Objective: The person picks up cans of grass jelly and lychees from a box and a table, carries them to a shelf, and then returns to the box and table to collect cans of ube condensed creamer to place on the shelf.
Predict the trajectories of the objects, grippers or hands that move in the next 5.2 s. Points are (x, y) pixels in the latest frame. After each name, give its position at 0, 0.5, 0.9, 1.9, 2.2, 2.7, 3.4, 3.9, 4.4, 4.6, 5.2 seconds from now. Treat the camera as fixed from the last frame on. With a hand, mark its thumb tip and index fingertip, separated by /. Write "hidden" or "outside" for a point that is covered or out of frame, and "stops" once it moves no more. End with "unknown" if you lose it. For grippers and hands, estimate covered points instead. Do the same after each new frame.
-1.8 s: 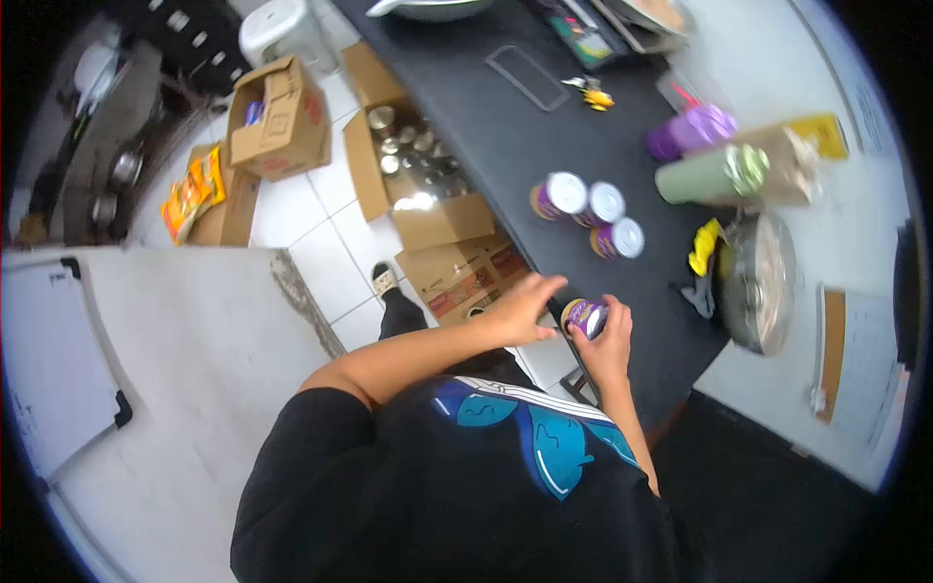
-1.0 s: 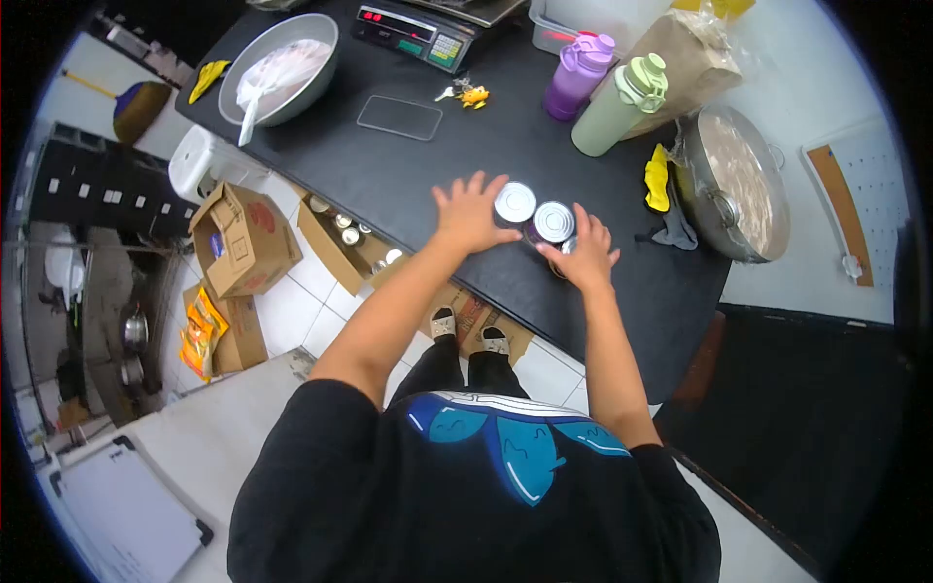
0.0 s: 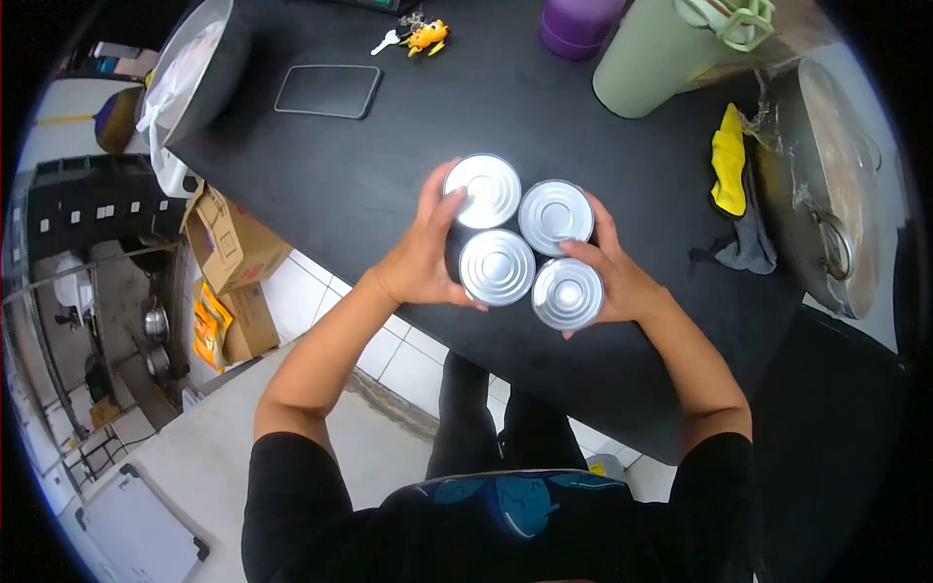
purple and cream creamer can: (567, 293) (555, 250) (514, 456) outside outside outside outside outside outside outside outside
bunch of purple creamer cans: (510, 227) (485, 190) (455, 434) outside outside outside outside outside outside outside outside
left hand: (485, 312)/(473, 191) (480, 277)/(454, 164) (456, 474)/(425, 403) outside outside outside outside outside outside outside outside
right hand: (568, 337)/(562, 246) (563, 312)/(543, 191) (531, 488)/(483, 395) outside outside outside outside outside outside outside outside

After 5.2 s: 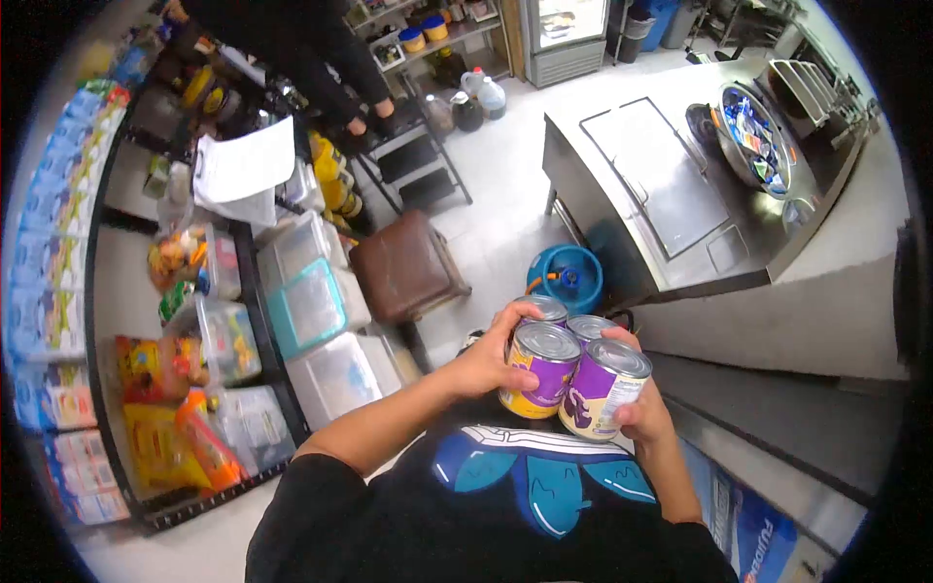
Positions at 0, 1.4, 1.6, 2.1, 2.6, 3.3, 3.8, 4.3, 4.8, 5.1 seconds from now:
purple and cream creamer can: (604, 389) (528, 41) (518, 15) outside outside outside outside outside hidden hidden
bunch of purple creamer cans: (545, 354) (509, 56) (502, 30) outside outside outside outside outside hidden hidden
left hand: (534, 383)/(541, 317) (499, 46)/(505, 38) (490, 19)/(497, 14) outside outside outside outside (439, 39)/(428, 38) (475, 82)/(467, 90) (493, 139)/(486, 150)
right hand: (616, 417)/(606, 330) (525, 31)/(530, 31) (513, 5)/(520, 7) outside outside outside outside outside outside outside

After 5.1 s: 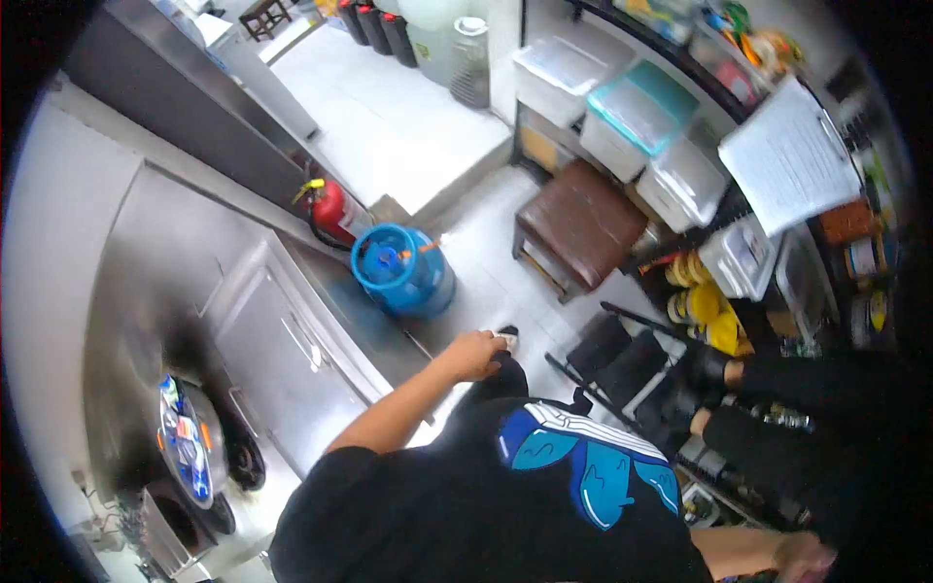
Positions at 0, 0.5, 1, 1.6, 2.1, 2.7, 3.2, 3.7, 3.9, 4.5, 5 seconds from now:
left hand: (496, 369)/(503, 350) (439, 285)/(434, 269) (368, 67)/(367, 64) (309, 11)/(307, 15) outside (269, 25)/(267, 33) (248, 15)/(246, 19) (248, 17)/(247, 22) (245, 17)/(244, 22) (225, 38)/(224, 43) (208, 53)/(208, 57)

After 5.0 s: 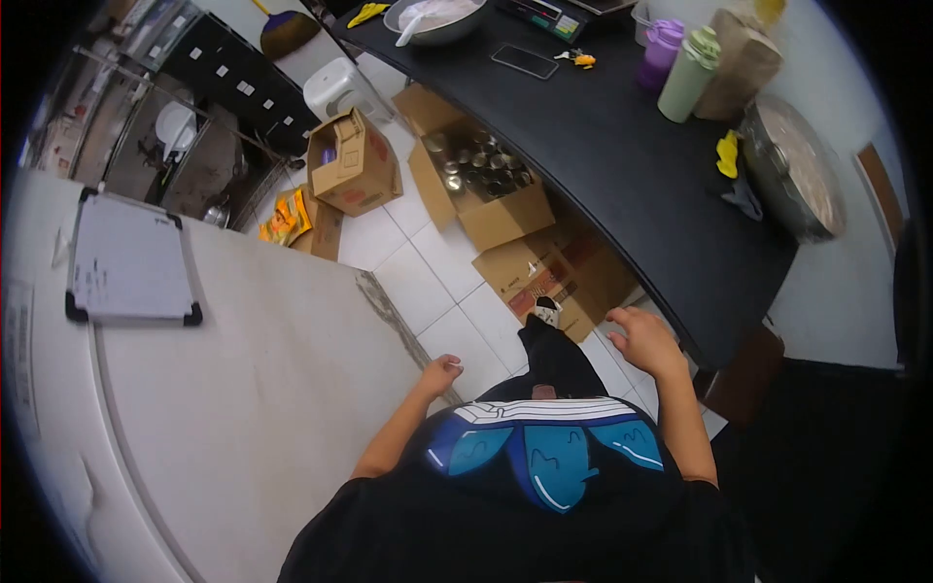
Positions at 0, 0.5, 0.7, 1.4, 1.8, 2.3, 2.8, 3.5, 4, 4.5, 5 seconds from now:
red and black can: hidden hidden hidden (482, 139) (482, 139) (482, 139) (482, 139) (482, 139) (482, 139) (464, 133) (458, 122)
left hand: (461, 368)/(457, 361) (417, 266)/(415, 262) (413, 230)/(413, 226) (445, 174)/(442, 163) (437, 173)/(429, 166) (439, 173)/(429, 165) (440, 174)/(428, 165) (440, 172)/(429, 166) (441, 172)/(429, 166) (440, 173)/(429, 164) (443, 174)/(436, 169)
right hand: (614, 335)/(615, 319) (497, 213)/(495, 205) (473, 207)/(474, 201) (501, 161)/(501, 151) (457, 166)/(463, 150) (437, 141)/(444, 145) (456, 154)/(463, 144) (476, 154)/(484, 143) (475, 144)/(485, 130) (458, 142)/(469, 123) (440, 113)/(446, 112)

